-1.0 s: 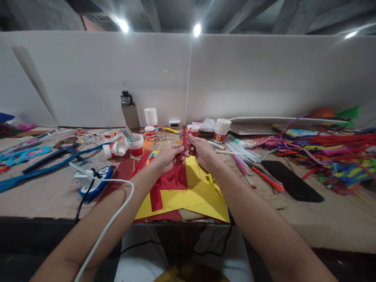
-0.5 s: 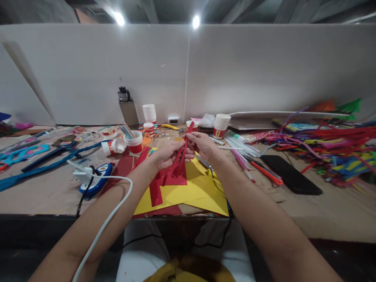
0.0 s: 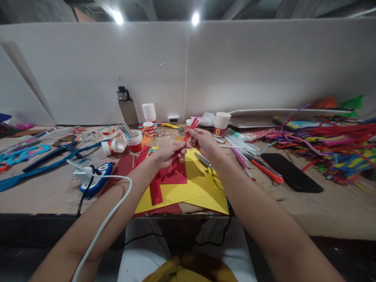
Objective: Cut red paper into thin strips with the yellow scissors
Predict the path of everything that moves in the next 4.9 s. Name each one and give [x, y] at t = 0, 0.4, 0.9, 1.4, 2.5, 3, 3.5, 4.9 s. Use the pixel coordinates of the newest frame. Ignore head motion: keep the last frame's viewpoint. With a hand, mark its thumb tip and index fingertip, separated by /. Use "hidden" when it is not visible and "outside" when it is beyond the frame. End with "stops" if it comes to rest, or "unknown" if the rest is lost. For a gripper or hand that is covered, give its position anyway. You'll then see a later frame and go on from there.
scissors with yellow and red handles: [211, 169] [211, 169] [211, 169] [211, 169] [211, 169] [210, 168] [216, 167] [197, 148]
long red paper strip: [188, 136] [187, 136] [187, 140] [179, 135] [174, 129] [172, 133] [172, 133] [168, 131]
thin red paper strip: [182, 147] [181, 149] [170, 131] [178, 183] stops
left hand: [186, 142]/[190, 145] [185, 142]/[189, 146] [173, 134]/[176, 136] [174, 131]/[178, 128] [178, 132]/[175, 135] [172, 130]/[170, 132] [171, 130]/[169, 131] [166, 127]/[165, 130]
right hand: [188, 130]/[187, 133] [183, 132]/[185, 138] [183, 134]/[184, 137] [183, 128]/[180, 143] [179, 139]/[181, 148] [214, 167]/[215, 167] [221, 174]/[217, 158] [192, 156]/[194, 157]

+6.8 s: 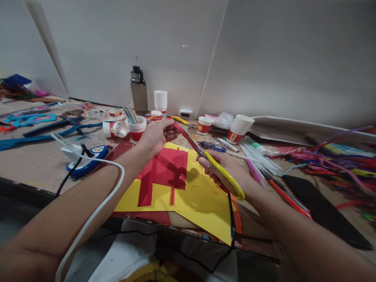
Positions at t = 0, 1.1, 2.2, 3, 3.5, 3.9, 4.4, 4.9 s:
left hand: [174, 121]/[174, 122] [176, 121]/[175, 123] [178, 120]/[175, 123] [180, 120]/[175, 124] [181, 121]/[176, 125] stops

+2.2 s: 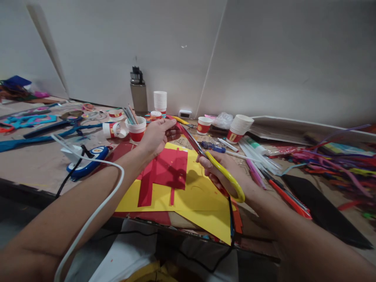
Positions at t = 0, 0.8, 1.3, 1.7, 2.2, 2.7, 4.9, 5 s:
right hand: [198, 158]/[206, 167] [199, 160]/[200, 166] [199, 161]/[199, 164] [199, 160]/[199, 165] [198, 159]/[199, 165] [198, 160]/[199, 166] [196, 161]/[202, 168] [197, 162]/[203, 169]

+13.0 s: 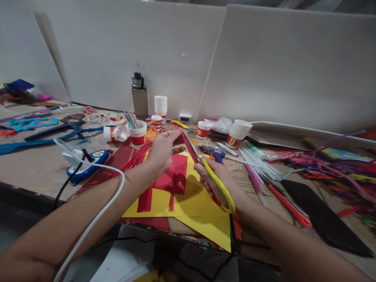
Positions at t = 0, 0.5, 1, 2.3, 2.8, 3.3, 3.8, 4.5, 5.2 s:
scissors with yellow and red handles: [205, 163] hidden hidden [205, 163] [218, 157] [225, 154] [229, 152] [235, 151] [230, 150]
long red paper strip: [185, 139] [185, 139] [186, 141] [181, 140] [185, 133] [192, 144] [205, 166] [202, 151] [203, 166]
left hand: [182, 130]/[180, 134] [182, 131]/[180, 134] [182, 130]/[181, 133] [178, 129]/[174, 132] [186, 132]/[180, 134] [195, 143]/[186, 145] [207, 168]/[199, 167] [193, 149]/[191, 156] [204, 167]/[198, 170]

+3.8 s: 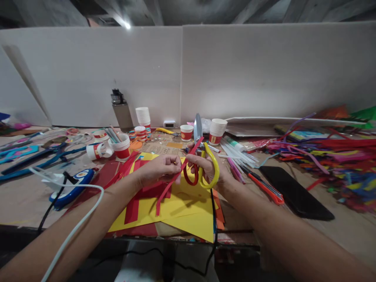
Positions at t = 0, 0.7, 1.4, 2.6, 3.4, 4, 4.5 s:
scissors with yellow and red handles: [201, 150] [207, 149] [202, 148] [188, 162] [187, 164] stops
long red paper strip: [182, 167] [179, 154] [181, 167] [162, 140] [164, 142] stops
left hand: [184, 169]/[178, 169] [171, 153]/[171, 160] [180, 168]/[177, 171] [158, 135]/[157, 138] [160, 138]/[158, 141] [162, 139]/[160, 144] [162, 140]/[162, 144]
right hand: [189, 155]/[191, 157] [197, 148]/[198, 144] [191, 151]/[192, 152] [182, 163]/[185, 171] [178, 162]/[179, 173] [179, 162]/[182, 173] [178, 163]/[179, 172]

